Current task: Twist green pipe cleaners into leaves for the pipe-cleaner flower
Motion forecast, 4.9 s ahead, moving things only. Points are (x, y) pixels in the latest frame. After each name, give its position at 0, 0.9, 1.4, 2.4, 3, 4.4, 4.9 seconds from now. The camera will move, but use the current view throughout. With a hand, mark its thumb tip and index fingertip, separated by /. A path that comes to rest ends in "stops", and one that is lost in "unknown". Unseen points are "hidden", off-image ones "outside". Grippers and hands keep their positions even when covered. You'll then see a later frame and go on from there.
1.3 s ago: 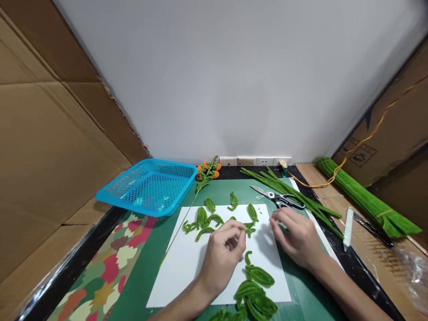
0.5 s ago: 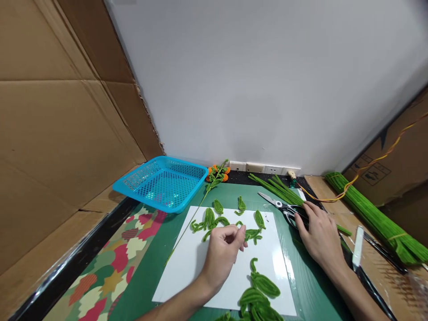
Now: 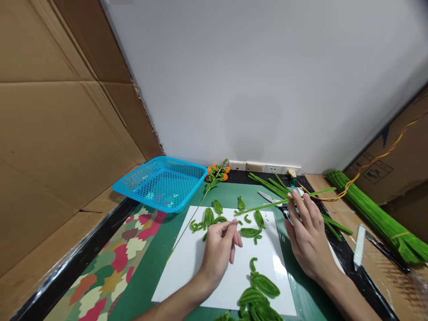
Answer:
green pipe cleaner: (286, 202) (302, 246) (291, 221) (298, 222) (276, 243) (277, 258) (276, 248)
left hand: (240, 219)/(236, 244) (257, 243)/(265, 239) (256, 240)/(260, 231) (255, 231)/(261, 234) (253, 228)/(259, 233) (247, 225)/(249, 224) (244, 218)/(243, 222)
right hand: (290, 221)/(289, 199) (305, 207)/(294, 217) (291, 213)/(289, 206) (286, 217)/(296, 199) (281, 228)/(275, 209) (281, 243)/(264, 231) (279, 243)/(269, 239)

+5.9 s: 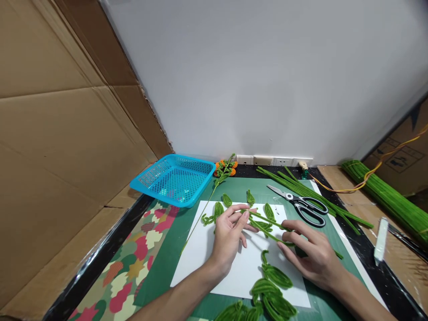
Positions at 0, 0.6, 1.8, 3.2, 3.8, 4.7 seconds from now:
green pipe cleaner: (284, 242) (280, 241) (279, 244) (268, 258) (272, 254) (269, 243)
left hand: (251, 210)/(249, 208) (252, 211)/(247, 205) (255, 216)/(254, 206) (263, 221)/(265, 227) (262, 220)/(269, 233) (258, 219)/(266, 231)
right hand: (284, 242)/(282, 243) (280, 242)/(280, 245) (277, 248)/(279, 247) (270, 262)/(272, 261) (274, 255)/(282, 260) (279, 247)/(276, 255)

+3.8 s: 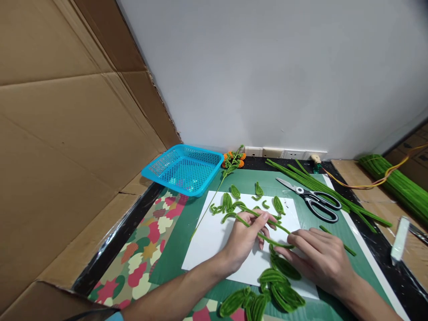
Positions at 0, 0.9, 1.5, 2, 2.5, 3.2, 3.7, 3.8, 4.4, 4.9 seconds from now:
green pipe cleaner: (281, 244) (277, 234) (273, 227) (274, 225) (274, 224) stops
left hand: (272, 211)/(278, 224) (267, 209)/(274, 222) (269, 210)/(269, 220) stops
right hand: (282, 245)/(290, 251) (288, 238)/(284, 245) (288, 238)/(279, 236) (287, 237)/(281, 238) (288, 236)/(281, 239) (288, 235)/(281, 226) (286, 229)/(282, 221) (286, 229)/(282, 221) (286, 230)/(281, 226) (287, 232)/(282, 226)

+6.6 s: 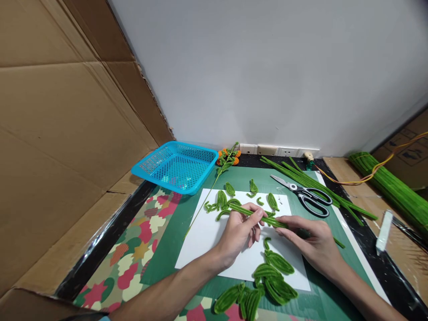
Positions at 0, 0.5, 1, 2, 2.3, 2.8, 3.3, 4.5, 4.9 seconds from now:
green pipe cleaner: (267, 220) (268, 218) (267, 219) (266, 223) (279, 222) (281, 224) (280, 217) (281, 224) (280, 224)
left hand: (265, 208)/(263, 218) (268, 212)/(267, 217) (273, 217)/(267, 225) (269, 212)/(268, 223) (280, 227)/(276, 237) (284, 235)/(278, 239) (275, 221)/(272, 232) (275, 219)/(269, 238) (278, 222)/(271, 239)
right hand: (280, 229)/(276, 222) (283, 226)/(280, 219) (282, 228)/(278, 222) (287, 222)/(280, 224) (282, 225)/(278, 232) (285, 219)/(288, 229) (300, 203)/(304, 213) (282, 221)/(285, 241) (280, 221)/(284, 242)

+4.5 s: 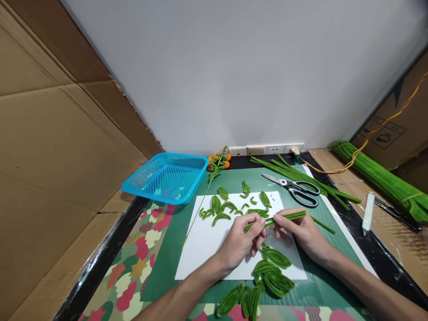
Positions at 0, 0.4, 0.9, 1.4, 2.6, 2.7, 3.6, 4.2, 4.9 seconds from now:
green pipe cleaner: (273, 221) (272, 222) (269, 220) (261, 214) (257, 218) (257, 219) (259, 220) (258, 221) (263, 222)
left hand: (266, 217)/(264, 237) (269, 220)/(265, 238) (265, 217)/(262, 236) (258, 211)/(258, 229) (263, 219)/(259, 238) (263, 219)/(258, 239) (264, 219)/(261, 227) (264, 220)/(261, 229) (267, 222)/(263, 230)
right hand: (273, 218)/(279, 238) (271, 219)/(278, 238) (273, 215)/(278, 240) (275, 228)/(262, 219) (273, 234)/(258, 219) (273, 233)/(259, 220) (279, 227)/(268, 223) (276, 229)/(264, 224) (283, 224)/(276, 222)

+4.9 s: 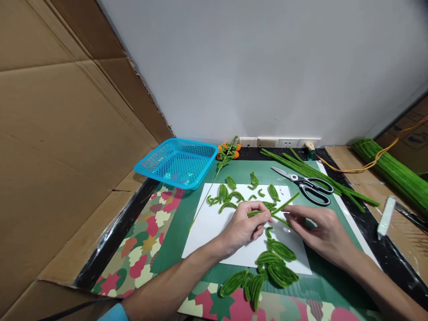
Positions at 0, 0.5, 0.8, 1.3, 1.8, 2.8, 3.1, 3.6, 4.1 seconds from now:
green pipe cleaner: (270, 213) (271, 217) (275, 221) (273, 224) (272, 220) (273, 225) stops
left hand: (274, 213)/(269, 221) (275, 216)/(270, 223) (281, 221)/(273, 227) (283, 227)/(272, 232) (279, 217)/(270, 223) (283, 227)/(274, 231) (282, 225)/(274, 231) (279, 224)/(277, 231) (279, 229)/(282, 235)
right hand: (290, 217)/(283, 215) (284, 223)/(279, 218) (283, 227)/(278, 219) (280, 232)/(276, 224) (282, 226)/(278, 210) (286, 230)/(278, 225) (286, 231)/(280, 222) (284, 228)/(277, 224) (286, 225)/(286, 238)

